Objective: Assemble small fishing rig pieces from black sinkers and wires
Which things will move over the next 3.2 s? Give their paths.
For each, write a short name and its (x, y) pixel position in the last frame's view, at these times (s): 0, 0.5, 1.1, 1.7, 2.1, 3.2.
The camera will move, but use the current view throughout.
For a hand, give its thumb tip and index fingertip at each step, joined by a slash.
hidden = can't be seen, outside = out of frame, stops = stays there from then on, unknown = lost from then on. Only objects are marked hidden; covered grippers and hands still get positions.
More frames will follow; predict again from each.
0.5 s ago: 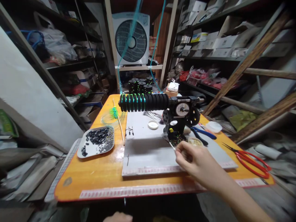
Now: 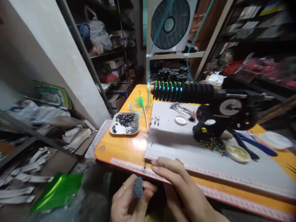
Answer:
gray rubber stopper bundle on wires: (165, 155) (112, 186) (128, 181) (128, 186) (124, 189) (127, 186)
small black sinker rig piece: (145, 165) hidden hidden hidden (140, 190) (142, 189)
right hand: (169, 189)/(151, 175) (143, 187)/(138, 196) (140, 175)/(135, 182) (143, 182)/(139, 187) (149, 184)/(142, 186) (149, 188)/(141, 187)

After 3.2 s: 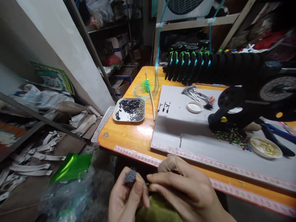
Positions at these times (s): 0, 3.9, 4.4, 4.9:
gray rubber stopper bundle on wires: (131, 177) (163, 163) (139, 167) (149, 176)
orange stopper bundle on wires: hidden (259, 150) (169, 173) (168, 188)
orange stopper bundle on wires: hidden (267, 153) (175, 170) (184, 178)
small black sinker rig piece: (148, 184) (162, 119) stops
left hand: (143, 177)/(141, 193) (194, 153)/(173, 128) (158, 150)/(159, 155) (168, 160)/(168, 162)
right hand: (156, 183)/(147, 182) (239, 123)/(231, 133) (181, 157)/(177, 162) (187, 167)/(184, 174)

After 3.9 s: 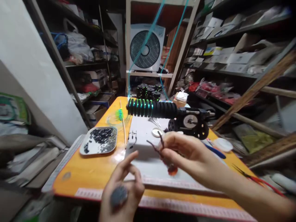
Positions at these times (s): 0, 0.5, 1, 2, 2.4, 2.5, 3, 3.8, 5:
gray rubber stopper bundle on wires: (119, 197) (98, 210) (109, 220) outside outside outside outside outside (98, 214)
orange stopper bundle on wires: (170, 168) (128, 207) outside (128, 209) (126, 208) (126, 208) (125, 215) outside hidden
orange stopper bundle on wires: (173, 169) (134, 201) (140, 208) (139, 195) (138, 198) (137, 196) (132, 203) (128, 206) (123, 208)
left hand: (139, 180)/(132, 158) (118, 184)/(121, 189) (128, 193)/(131, 195) (124, 195)/(121, 198) (133, 198)/(134, 200) (132, 198)/(134, 200) (124, 203)/(127, 212) (127, 205)/(122, 221) (119, 201)/(118, 210)
right hand: (159, 152)/(161, 158) (137, 186)/(137, 193) (144, 195)/(140, 203) (145, 188)/(142, 193) (146, 194)/(140, 195) (147, 196)/(140, 198) outside outside outside

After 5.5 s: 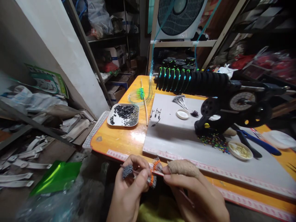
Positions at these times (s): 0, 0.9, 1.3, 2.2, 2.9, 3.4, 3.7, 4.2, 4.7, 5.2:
gray rubber stopper bundle on wires: (128, 171) (136, 175) (134, 174) (139, 181) (138, 186) (136, 184) (137, 185) (137, 193) (142, 199) (138, 190)
orange stopper bundle on wires: (151, 179) (154, 196) (149, 189) (156, 199) (156, 200) (157, 205) hidden hidden hidden hidden
orange stopper bundle on wires: (157, 165) (164, 180) (158, 178) (170, 179) (164, 181) (164, 179) (163, 180) (163, 180) (164, 187) (166, 177)
left hand: (148, 166)/(144, 170) (155, 166)/(151, 174) (150, 164)/(148, 168) (158, 176)/(156, 186) (159, 183)/(156, 187) (158, 182)/(156, 185) (156, 185)/(158, 186) (151, 181)/(155, 188) (155, 185)/(161, 184) (153, 180)/(159, 181)
right hand: (170, 181)/(164, 180) (170, 165)/(160, 163) (163, 171)/(159, 169) (166, 173)/(166, 167) (168, 176)/(169, 174) (168, 179)/(168, 176) (167, 180)/(167, 175) (169, 183)/(173, 176) (169, 186)/(171, 182) (172, 174)/(177, 168)

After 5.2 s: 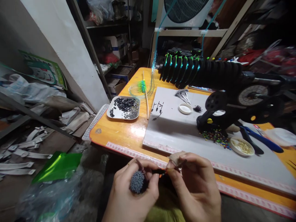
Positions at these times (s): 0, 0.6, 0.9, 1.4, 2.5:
gray rubber stopper bundle on wires: (137, 182) (132, 178) (136, 188) (140, 194) (148, 192)
orange stopper bundle on wires: (166, 170) (168, 173) (166, 176) (165, 177) (170, 167)
left hand: (152, 173)/(159, 174) (154, 175)/(155, 178) (154, 179)/(156, 184) (153, 174)/(158, 180) (158, 170)/(166, 173)
right hand: (172, 168)/(179, 162) (173, 170)/(179, 160) (169, 170)/(175, 162) (173, 177)/(178, 170) (176, 171)/(182, 163)

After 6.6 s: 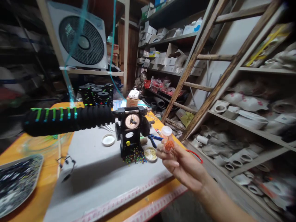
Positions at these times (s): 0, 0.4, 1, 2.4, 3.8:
orange stopper bundle on wires: (168, 145) outside outside outside hidden
right hand: (170, 139)/(165, 146) outside outside outside outside

